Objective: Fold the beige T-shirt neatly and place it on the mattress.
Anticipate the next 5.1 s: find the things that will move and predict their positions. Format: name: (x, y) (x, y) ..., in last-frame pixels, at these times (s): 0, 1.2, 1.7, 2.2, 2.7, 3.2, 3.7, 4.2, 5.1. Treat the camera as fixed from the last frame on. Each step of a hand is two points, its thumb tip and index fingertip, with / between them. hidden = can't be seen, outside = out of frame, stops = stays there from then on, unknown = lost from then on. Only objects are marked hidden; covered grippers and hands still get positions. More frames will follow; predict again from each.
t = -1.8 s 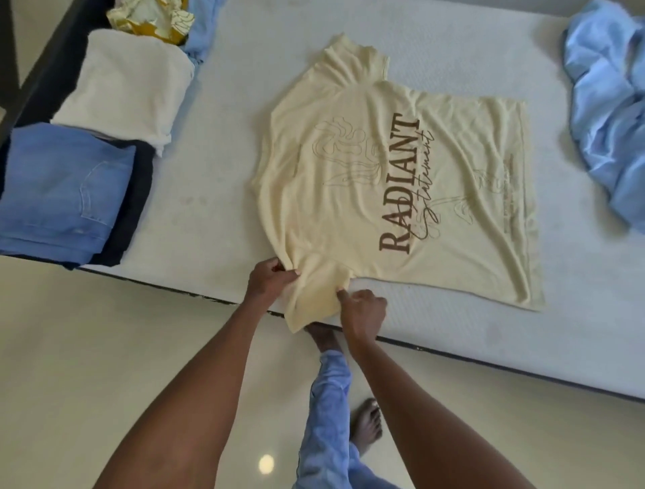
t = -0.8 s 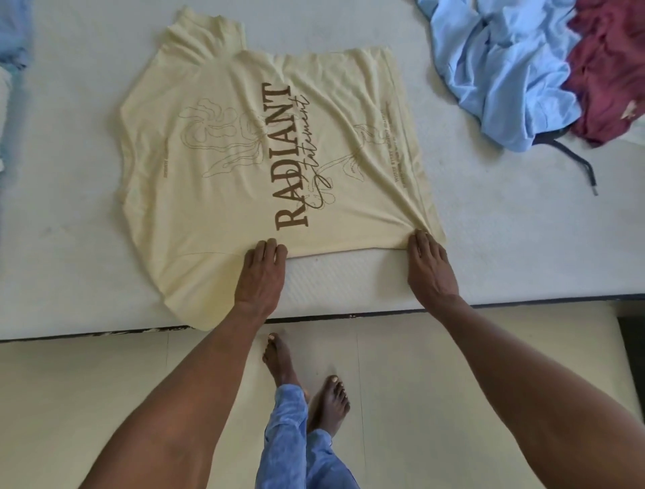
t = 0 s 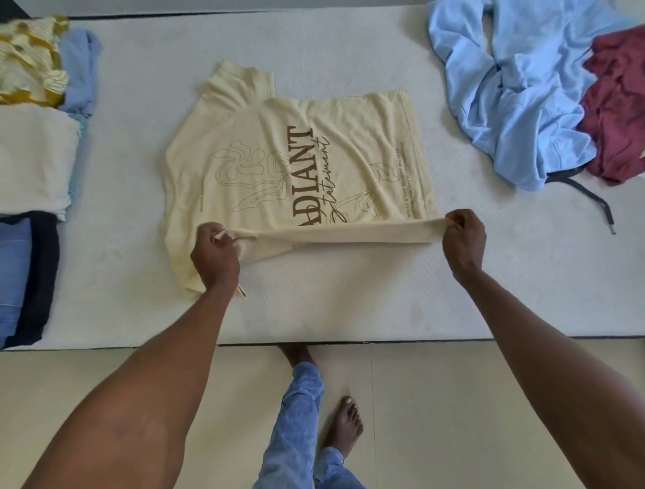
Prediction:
beige printed T-shirt: (297, 176) (288, 154) (290, 149) (284, 150) (279, 149) (285, 161) (281, 160) (285, 160) (299, 156)
left hand: (223, 239)/(225, 231) (238, 155)/(236, 145) (190, 215)/(182, 200) (176, 211)/(179, 213) (173, 203)/(165, 205) (163, 236)/(163, 234) (210, 237)/(207, 222) (312, 240)/(305, 208) (323, 238)/(326, 233)
right hand: (457, 232)/(447, 219) (431, 177)/(439, 158) (274, 185)/(269, 168) (222, 167)/(239, 160) (227, 141)/(242, 130) (272, 244)/(268, 231) (299, 235)/(301, 218) (374, 220)/(380, 207) (446, 217)/(447, 201)

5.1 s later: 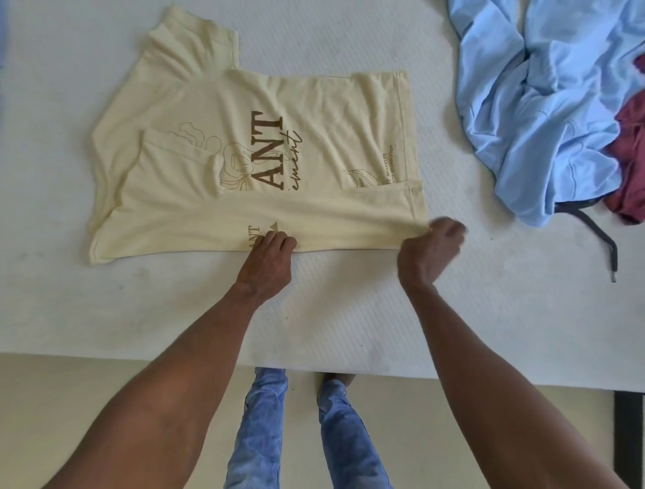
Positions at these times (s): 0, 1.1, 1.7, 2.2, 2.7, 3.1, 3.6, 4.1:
beige printed T-shirt: (257, 156) (239, 155) (238, 146) (227, 152) (235, 154) (238, 154) (244, 153) (259, 156)
left hand: (281, 257)/(287, 249) (140, 225)/(143, 212) (127, 145)/(141, 156) (139, 233)/(137, 217) (132, 227)/(134, 201) (138, 213)/(120, 188) (187, 211)/(186, 201) (250, 110)/(255, 86)
right hand: (426, 248)/(431, 228) (214, 210)/(205, 193) (212, 155)/(208, 165) (201, 230)/(199, 214) (225, 222)/(220, 209) (222, 210)/(232, 182) (284, 215)/(289, 193) (346, 113)/(359, 93)

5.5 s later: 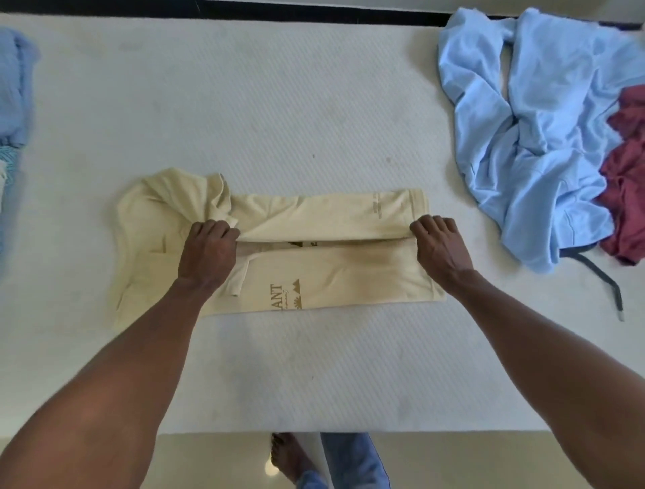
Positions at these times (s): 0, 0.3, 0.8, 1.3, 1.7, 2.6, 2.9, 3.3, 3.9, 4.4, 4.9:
beige printed T-shirt: (277, 250) (276, 257) (268, 250) (274, 253) (264, 255) (264, 261) (262, 261) (264, 264) (267, 271) (270, 271) (261, 267)
left hand: (223, 242)/(227, 236) (232, 279)/(238, 268) (316, 254)/(310, 243) (194, 229)/(201, 235) (121, 237)/(159, 246) (115, 235)/(128, 222) (120, 236)/(135, 219) (172, 295)/(161, 307) (172, 310)/(173, 317) (173, 343)/(188, 326) (119, 267)/(126, 258)
right hand: (431, 240)/(418, 231) (426, 266)/(418, 260) (394, 226)/(395, 198) (265, 206)/(264, 214) (194, 214)/(186, 202) (180, 272)/(177, 245) (211, 326)/(222, 292) (237, 298)/(265, 287) (235, 304)/(241, 310) (247, 320)/(267, 299) (253, 262)/(248, 261)

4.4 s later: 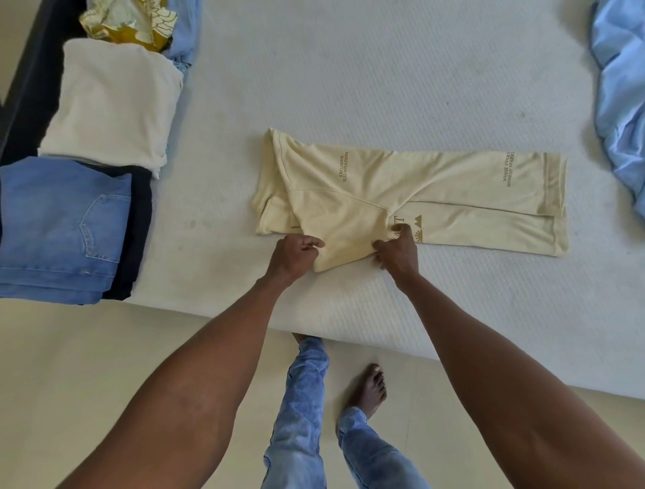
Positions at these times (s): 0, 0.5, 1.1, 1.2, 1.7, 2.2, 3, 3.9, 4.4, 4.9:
beige printed T-shirt: (408, 199) (410, 202) (412, 206) (413, 206) (393, 211) (352, 209) (355, 203) (348, 203) (351, 208) (346, 190)
left hand: (312, 250)/(323, 238) (277, 175)/(278, 171) (318, 193)/(305, 166) (316, 193)/(301, 167) (422, 211)/(408, 181) (564, 250)/(523, 213) (528, 206)/(523, 197) (266, 214)/(268, 206) (272, 215)/(259, 223) (267, 207)/(253, 206)
right hand: (376, 243)/(392, 229) (394, 188)/(387, 188) (372, 199)/(391, 182) (370, 195)/(386, 177) (476, 200)/(495, 187) (576, 192)/(574, 194) (559, 140)/(544, 134) (275, 134)/(270, 144) (271, 151)/(284, 132) (293, 131)/(300, 114)

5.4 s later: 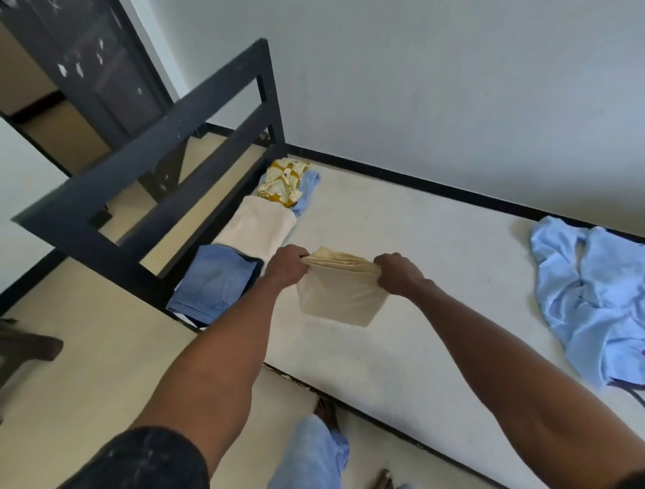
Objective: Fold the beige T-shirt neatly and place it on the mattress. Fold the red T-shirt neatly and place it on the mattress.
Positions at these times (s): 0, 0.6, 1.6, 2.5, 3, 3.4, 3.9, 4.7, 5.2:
beige printed T-shirt: (341, 288) (324, 259) (300, 267) stops
dark red T-shirt: outside outside outside outside outside outside outside outside (601, 311)
left hand: (308, 271)/(308, 269) (277, 212)/(286, 212) (240, 290)/(245, 287) (507, 367)/(508, 361) outside/(643, 368) outside outside outside outside
right hand: (388, 280)/(380, 278) (348, 232)/(341, 233) (312, 301)/(306, 302) outside outside outside outside outside outside

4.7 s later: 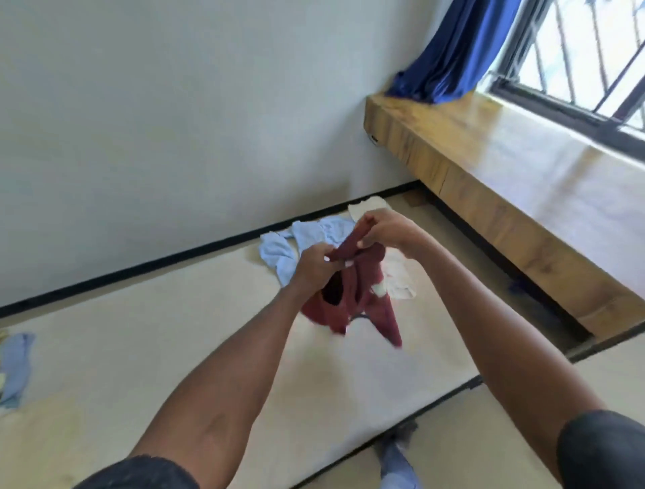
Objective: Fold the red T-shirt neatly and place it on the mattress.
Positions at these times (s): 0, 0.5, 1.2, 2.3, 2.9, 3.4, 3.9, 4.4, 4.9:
dark red T-shirt: (355, 287) (269, 309) (225, 278) (256, 335) (208, 307) (229, 328) (280, 319) (249, 316) (341, 323)
left hand: (353, 263)/(338, 269) (168, 254)/(169, 244) (22, 199)/(31, 181) (61, 256)/(82, 246) (118, 289)/(133, 256) (88, 353)/(94, 290) (216, 363)/(217, 347) (199, 333)/(192, 322) (240, 342)/(231, 323)
right hand: (361, 248)/(358, 236) (288, 224)/(277, 225) (226, 267)/(232, 257) (215, 273)/(224, 262) (183, 332)/(186, 312) (178, 286)/(177, 281) (220, 290)/(236, 278) (328, 283)/(325, 271) (296, 303)/(292, 305)

